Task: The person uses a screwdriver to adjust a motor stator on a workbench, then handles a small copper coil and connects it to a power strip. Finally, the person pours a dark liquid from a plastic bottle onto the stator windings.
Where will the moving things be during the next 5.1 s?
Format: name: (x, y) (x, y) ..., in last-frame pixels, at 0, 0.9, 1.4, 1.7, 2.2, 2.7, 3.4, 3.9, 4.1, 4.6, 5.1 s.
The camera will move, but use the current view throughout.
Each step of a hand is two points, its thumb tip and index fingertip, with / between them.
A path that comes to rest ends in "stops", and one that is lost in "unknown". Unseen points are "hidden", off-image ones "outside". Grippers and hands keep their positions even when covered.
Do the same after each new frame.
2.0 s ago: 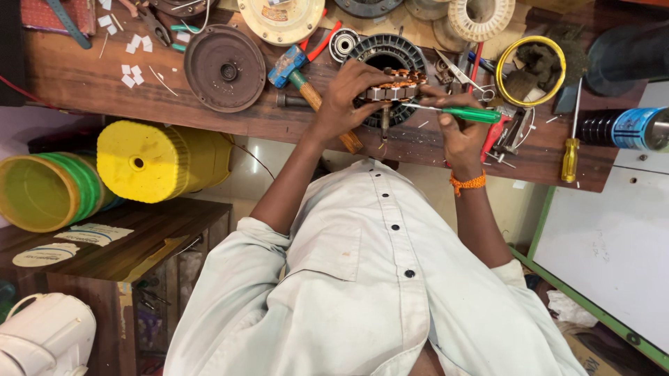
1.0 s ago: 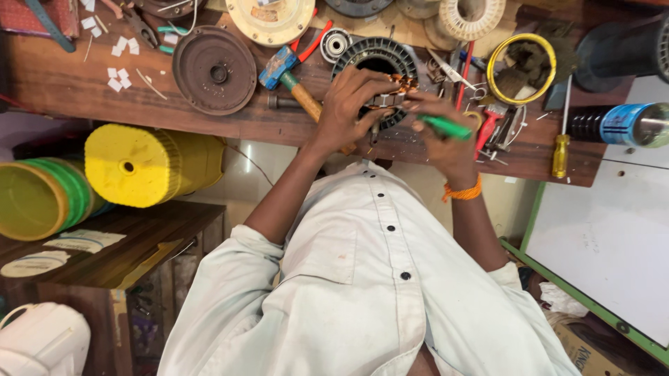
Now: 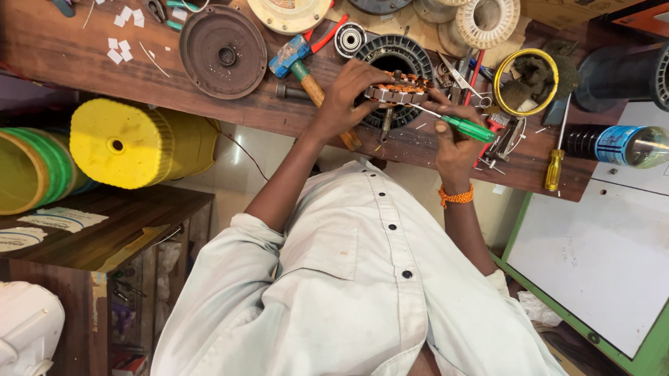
green-handled screwdriver: (456, 123) (449, 124) (440, 137) (448, 124) (448, 120) (451, 116) (432, 138) (464, 118) (449, 120) (457, 114) (449, 123)
copper-wound motor stator with shaft: (397, 91) (400, 93) (400, 96) (399, 95) (396, 90) (394, 91) (397, 91) (398, 90) (397, 89) (400, 90) (416, 88)
left hand: (385, 102)/(392, 76) (403, 115)/(413, 86) (400, 115)/(410, 90) (400, 113)/(411, 86) (393, 114)/(399, 74) (378, 107)/(391, 79) (395, 111)/(404, 84) (394, 114)/(391, 65) (387, 103)/(392, 77) (393, 114)/(405, 78) (419, 99)/(424, 70)
right hand: (436, 122)/(441, 111) (422, 125)/(425, 112) (418, 130)/(423, 119) (429, 122)/(433, 110) (430, 121)/(433, 110) (433, 119)/(434, 107) (409, 128)/(418, 118) (450, 118)/(450, 107) (429, 121)/(431, 110) (434, 116)/(438, 101) (429, 114)/(435, 100)

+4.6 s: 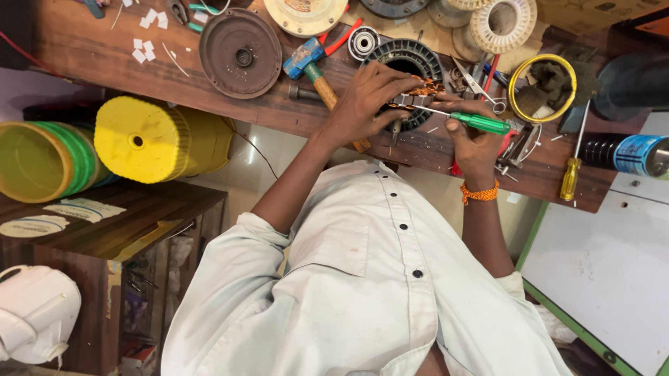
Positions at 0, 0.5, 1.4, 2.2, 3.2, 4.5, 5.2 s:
green-handled screwdriver: (468, 119) (446, 136) (465, 116) (454, 138) (437, 117) stops
copper-wound motor stator with shaft: (412, 94) (428, 93) (437, 79) (407, 90) (406, 88) (410, 89) (416, 67)
left hand: (404, 118)/(417, 81) (431, 103)/(437, 75) (448, 96)/(455, 67) (368, 100)/(368, 84) (386, 108)/(390, 74) (390, 72)/(379, 56) (414, 50)/(409, 22)
right hand: (445, 120)/(450, 105) (440, 118)/(447, 104) (469, 97)/(473, 85) (441, 136)/(441, 142) (424, 125)/(421, 121) (411, 95)/(430, 67) (422, 54)/(430, 40)

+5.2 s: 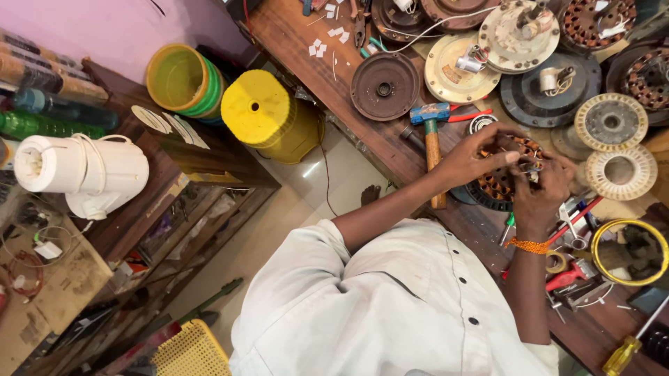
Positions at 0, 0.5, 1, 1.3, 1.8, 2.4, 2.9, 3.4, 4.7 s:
left hand: (515, 157)/(522, 134) (511, 186)/(517, 176) (491, 160)/(491, 150) (431, 172)/(426, 159) (400, 171)/(399, 161) (280, 195)/(281, 193) (303, 219)/(304, 216) (303, 184)/(304, 182) (248, 54)/(245, 49)
right hand: (517, 167)/(531, 160) (564, 201)/(561, 199) (650, 203)/(631, 193) (591, 146)/(569, 137) (537, 144)/(516, 139) (435, 174)/(434, 181) (376, 170)/(375, 178) (387, 157)/(386, 163) outside

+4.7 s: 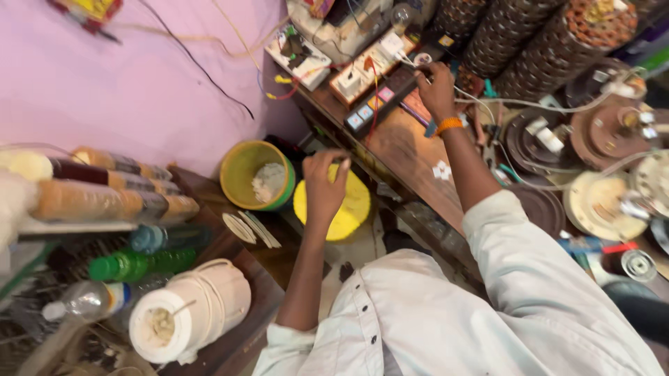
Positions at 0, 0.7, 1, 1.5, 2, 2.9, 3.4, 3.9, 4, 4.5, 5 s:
white plug with white cord: (392, 45) (376, 68) (377, 70) (400, 70) (375, 168) (404, 219) (366, 302) (418, 258) (430, 291) outside outside
left hand: (346, 164)/(344, 159) (367, 96)/(358, 74) (363, 100)/(356, 78) (383, 76)/(387, 67) (385, 176)/(396, 161) (434, 192)/(450, 189) (313, 244)/(327, 248) (396, 222)/(410, 222) (412, 210)/(437, 221) outside outside
right hand: (412, 65)/(416, 61) (367, 80)/(386, 56) (367, 79)/(383, 54) (397, 96)/(404, 59) (447, 156)/(443, 141) unknown

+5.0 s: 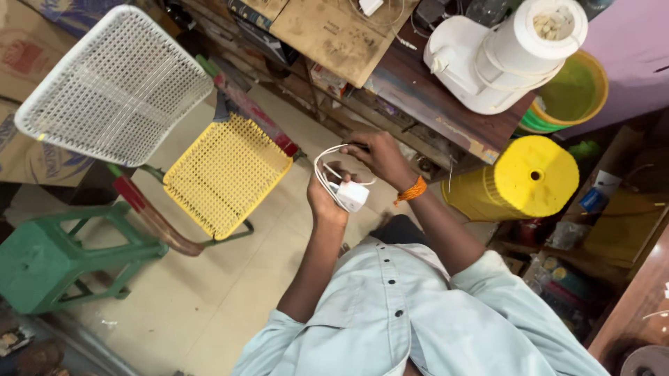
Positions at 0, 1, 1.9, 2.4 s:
white plug with white cord: (351, 195) outside outside outside
white charger with thin cable: (370, 5) (370, 5) outside (321, 0)
left hand: (317, 162)/(337, 165) outside (380, 59)/(379, 24) (337, 58)/(340, 37)
right hand: (346, 150)/(348, 141) (431, 146)/(431, 142) (367, 28)/(367, 14) (368, 28)/(362, 28)

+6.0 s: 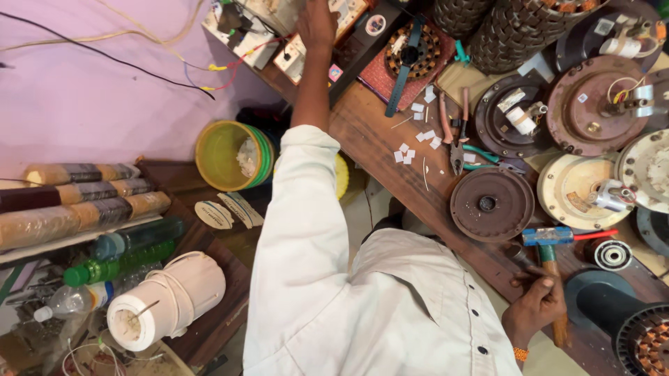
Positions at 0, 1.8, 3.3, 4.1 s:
left hand: (343, 1)/outside (299, 148)/(296, 141) (18, 131)/(20, 127) (271, 159)/(267, 152)

